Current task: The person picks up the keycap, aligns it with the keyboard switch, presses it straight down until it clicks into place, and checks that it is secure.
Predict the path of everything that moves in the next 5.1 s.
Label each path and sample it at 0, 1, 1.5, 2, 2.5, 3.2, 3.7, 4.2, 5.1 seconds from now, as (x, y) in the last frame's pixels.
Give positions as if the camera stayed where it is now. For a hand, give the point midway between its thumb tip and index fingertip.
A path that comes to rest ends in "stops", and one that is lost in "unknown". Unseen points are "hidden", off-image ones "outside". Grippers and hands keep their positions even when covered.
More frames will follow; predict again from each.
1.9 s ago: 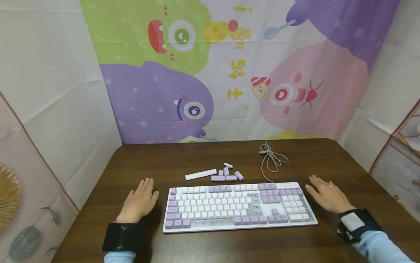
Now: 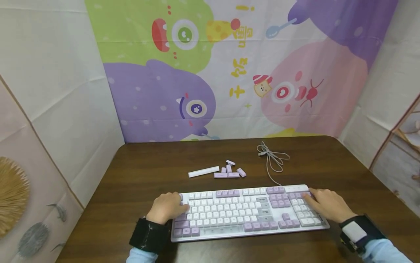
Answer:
white spacebar keycap: (203, 172) (203, 172) (203, 172) (205, 170) (206, 170) (198, 170) (214, 192) (217, 208) (225, 227)
left hand: (182, 203) (183, 204) (180, 188) (194, 169) (200, 170) (192, 173) (204, 193) (207, 208) (214, 226)
right hand: (299, 190) (303, 195) (303, 196) (303, 197) (303, 197) (303, 197) (303, 196) (303, 196) (290, 197)

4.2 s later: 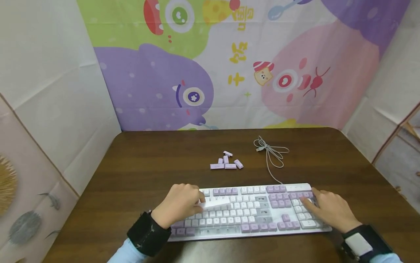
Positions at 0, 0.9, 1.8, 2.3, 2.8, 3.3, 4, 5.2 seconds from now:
white spacebar keycap: (211, 205) (219, 224) (218, 228) stops
left hand: (202, 203) (208, 222) (206, 224) (206, 223) (207, 223) (207, 224) (204, 223) (205, 220)
right hand: (300, 192) (287, 193) (230, 240) stops

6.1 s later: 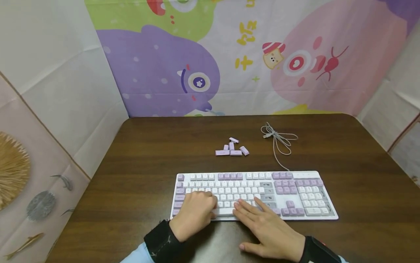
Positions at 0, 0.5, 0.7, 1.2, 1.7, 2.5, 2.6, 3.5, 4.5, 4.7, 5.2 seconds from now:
left hand: (211, 207) (211, 207) (211, 208) (211, 208) (212, 209) (209, 210) (209, 209) (210, 210) (184, 203) stops
right hand: (232, 223) (233, 222) (233, 223) (233, 222) (233, 223) (233, 226) (233, 225) (233, 225) (260, 165) (250, 157) (221, 154)

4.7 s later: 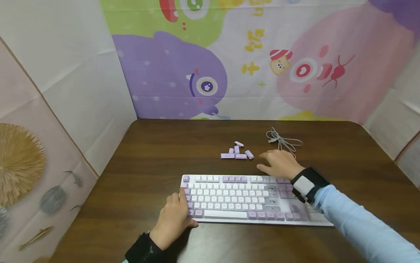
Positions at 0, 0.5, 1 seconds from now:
right hand: (254, 160) (226, 157) (226, 158)

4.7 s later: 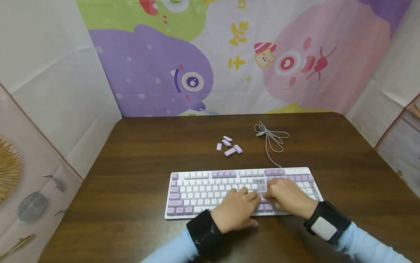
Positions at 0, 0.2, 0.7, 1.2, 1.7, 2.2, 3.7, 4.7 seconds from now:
purple Enter keycap: (230, 152) (230, 152) (230, 152) (230, 152) (230, 152) (230, 152) (231, 152) (221, 161)
left hand: (254, 207) (254, 205) (254, 209) (255, 211) (257, 212) (255, 211) (223, 156) (216, 155)
right hand: (263, 196) (262, 194) (263, 196) (263, 195) (263, 202) (263, 201) (298, 197) (299, 197)

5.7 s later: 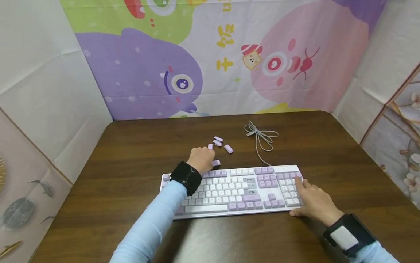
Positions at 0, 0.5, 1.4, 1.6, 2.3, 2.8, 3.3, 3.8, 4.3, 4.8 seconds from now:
purple Enter keycap: (215, 163) (235, 172) (251, 187) stops
left hand: (209, 161) (226, 170) (246, 184) (245, 185) (242, 184) (241, 185) (238, 190) (239, 191) (240, 191) (242, 190)

